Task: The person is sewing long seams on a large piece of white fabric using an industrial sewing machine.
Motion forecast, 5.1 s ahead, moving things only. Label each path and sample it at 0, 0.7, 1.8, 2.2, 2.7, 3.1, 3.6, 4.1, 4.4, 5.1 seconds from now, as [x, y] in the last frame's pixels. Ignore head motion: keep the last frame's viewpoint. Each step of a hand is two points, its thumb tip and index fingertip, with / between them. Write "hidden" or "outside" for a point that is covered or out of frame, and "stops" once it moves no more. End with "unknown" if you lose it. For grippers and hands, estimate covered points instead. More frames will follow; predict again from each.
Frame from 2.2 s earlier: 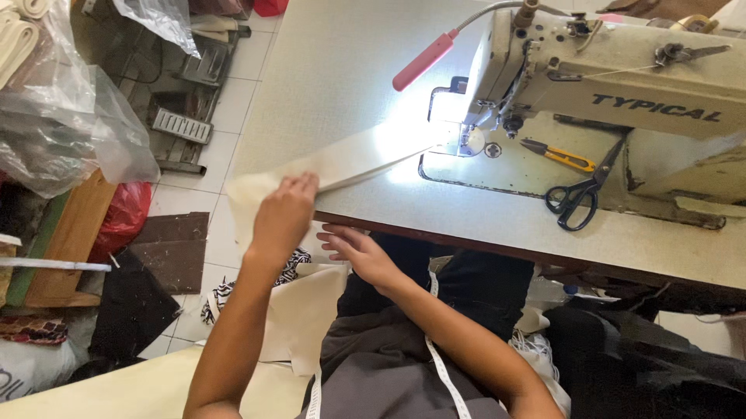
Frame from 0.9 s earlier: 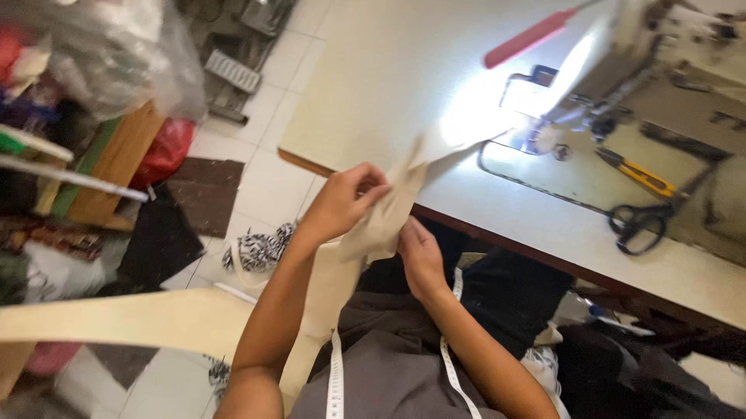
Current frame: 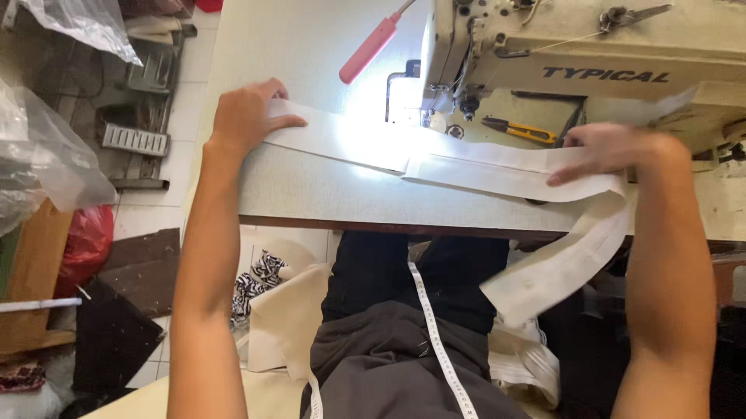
long white fabric strip: [420, 157] [449, 176] [428, 167] [428, 152] [431, 144] stops
left hand: [307, 121]/[278, 98] [401, 212]/[430, 179] [395, 205]/[421, 185] [398, 192]/[424, 171] [400, 180]/[428, 159] stops
right hand: [547, 181]/[564, 158] [528, 139]/[539, 117] [422, 172]/[428, 135] [426, 157]/[437, 121] [430, 148]/[440, 114] [429, 146]/[442, 113] [432, 147]/[443, 109] [432, 151]/[444, 118] stops

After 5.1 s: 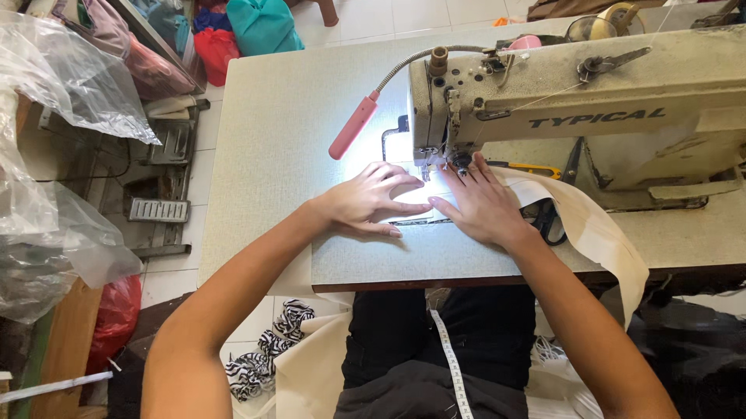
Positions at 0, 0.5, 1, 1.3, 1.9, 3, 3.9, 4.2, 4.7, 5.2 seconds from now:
long white fabric strip: [429, 196] [441, 195] [447, 193] [449, 194] [452, 191] [453, 188] [458, 190] [447, 187] [439, 189] [434, 189]
left hand: [400, 238]/[429, 209] [399, 236]/[428, 210] [398, 233]/[428, 210] [400, 232]/[430, 209] [407, 236]/[434, 210] [400, 230]/[428, 204] [424, 224]/[424, 208] [433, 217]/[425, 178] [440, 253]/[434, 202] [427, 264]/[428, 205]
right hand: [434, 202]/[443, 169] [544, 209]/[555, 181] [668, 199]/[661, 190] [668, 196]/[666, 188] [670, 195]/[669, 191] unknown

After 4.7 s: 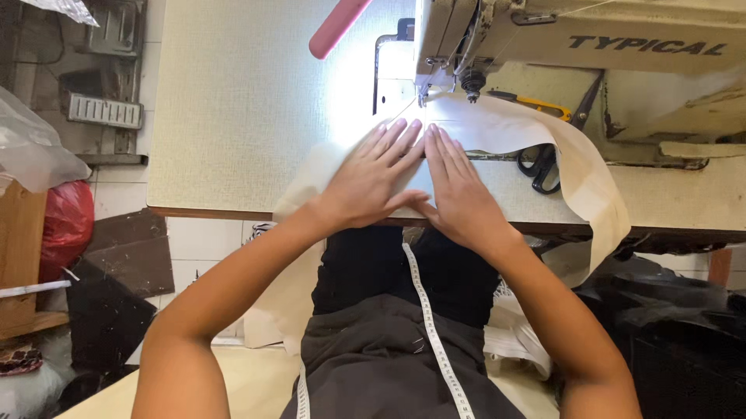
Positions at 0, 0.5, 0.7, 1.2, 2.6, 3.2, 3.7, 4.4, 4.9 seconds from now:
long white fabric strip: [437, 122] [432, 122] [433, 122] [436, 120] [434, 96] [431, 94] [480, 89] [486, 95] [462, 104]
left hand: [429, 196]/[429, 138] [413, 207]/[422, 141] [413, 205]/[424, 143] [409, 201]/[422, 145] [403, 159]/[417, 112] [405, 150]/[416, 102] [408, 150]/[429, 100] [416, 132]/[423, 99] [410, 144]/[416, 119]
right hand: [403, 200]/[425, 137] [402, 199]/[424, 139] [403, 199]/[424, 140] [403, 197]/[425, 140] [406, 160]/[426, 110] [430, 155]/[446, 108] [689, 151]/[717, 141] [684, 153]/[681, 150] [680, 151]/[677, 147]

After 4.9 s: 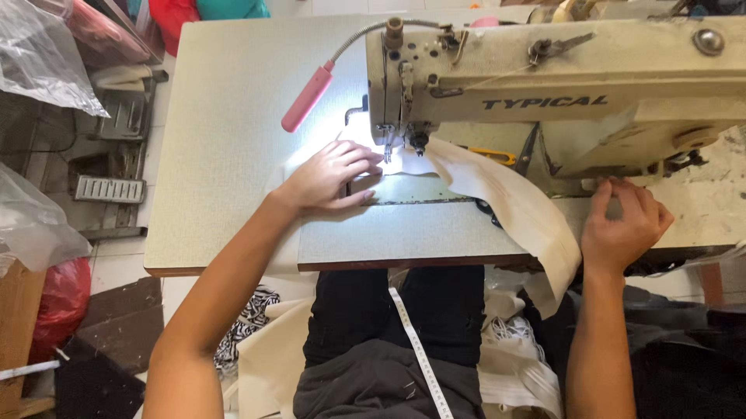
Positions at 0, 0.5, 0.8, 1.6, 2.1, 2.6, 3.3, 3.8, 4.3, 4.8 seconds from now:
long white fabric strip: [414, 159] [422, 156] [434, 148] [384, 199] [379, 216] [366, 229] [372, 232] [375, 230] [369, 245] [370, 244]
yellow thread snips: [490, 154] [490, 154] [490, 154] [475, 147] [407, 211] [391, 219] [391, 219] [408, 218] [396, 221] [374, 221]
left hand: [374, 195]/[378, 175] [373, 211]/[391, 176] [394, 206]/[411, 169] [358, 204]/[369, 175] [375, 218]/[378, 195] [362, 226]/[371, 205] [374, 231]/[379, 200] [371, 226]/[377, 186] [364, 229]/[354, 231] [362, 227]/[352, 231]
right hand: [608, 183]/[606, 180] outside outside [475, 158]/[481, 132] [401, 221]/[406, 206] [383, 225]/[394, 216] [385, 225]/[392, 216] [407, 228]/[411, 210] [397, 235]/[392, 216] [385, 224]/[379, 219]

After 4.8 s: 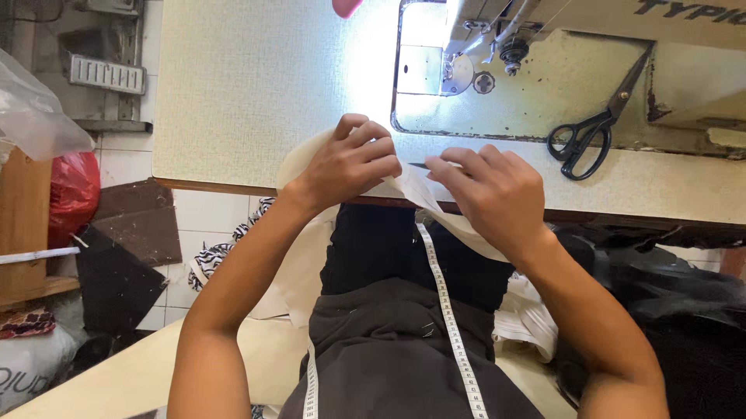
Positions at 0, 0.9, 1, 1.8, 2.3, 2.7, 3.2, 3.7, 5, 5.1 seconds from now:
long white fabric strip: [410, 186] [412, 186] [412, 186] [414, 189] [411, 185] [412, 183] [412, 184] [414, 191] [422, 346] [441, 309]
yellow thread snips: [437, 169] [571, 85] [571, 85] [571, 85] [545, 90] [535, 65] [543, 39] [547, 43] [561, 48] [561, 48]
left hand: [403, 165]/[392, 169] [403, 169]/[393, 170] [402, 168]/[394, 169] [402, 171]/[396, 170] [401, 167]/[393, 168] [400, 168]/[393, 168] [400, 173]/[391, 167] [404, 178]/[395, 168] [413, 374]/[465, 327] [433, 354]/[485, 326]
right hand: [437, 168]/[431, 160] [424, 148]/[425, 121] [419, 147]/[421, 111] [471, 101]/[488, 77] [538, 95]/[548, 76] [527, 74]/[524, 57] [523, 46]/[537, 55] [523, 49]/[548, 49] [445, 346]/[458, 300] [433, 306]/[451, 268]

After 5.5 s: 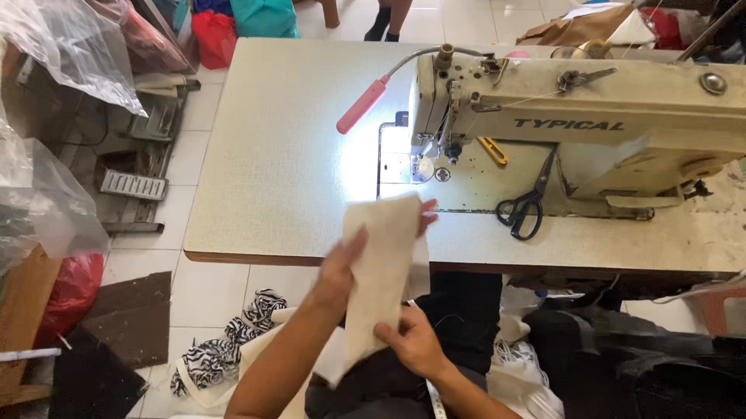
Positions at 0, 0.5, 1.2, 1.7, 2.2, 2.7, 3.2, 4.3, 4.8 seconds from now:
long white fabric strip: [379, 274] [384, 237] [396, 245] [405, 245] [404, 247] [404, 244] [406, 245] [334, 339] [334, 339]
cream fabric panel: [262, 349] [262, 349] [262, 349] [262, 349] [262, 349] [262, 349] [262, 349] [262, 349] [185, 392]
left hand: [356, 224]/[409, 208] [366, 131]/[366, 135] [397, 165]/[365, 120] [426, 205]/[410, 148] [425, 206]/[409, 147] [426, 203]/[410, 147] [422, 203]/[411, 151] [280, 393]/[272, 417] [307, 380]/[308, 385]
right hand: [388, 325]/[379, 312] [409, 313]/[400, 316] [408, 307]/[398, 301] [406, 293]/[412, 300] [408, 299]/[409, 310] [415, 197]/[426, 163] [413, 196]/[432, 162] unknown

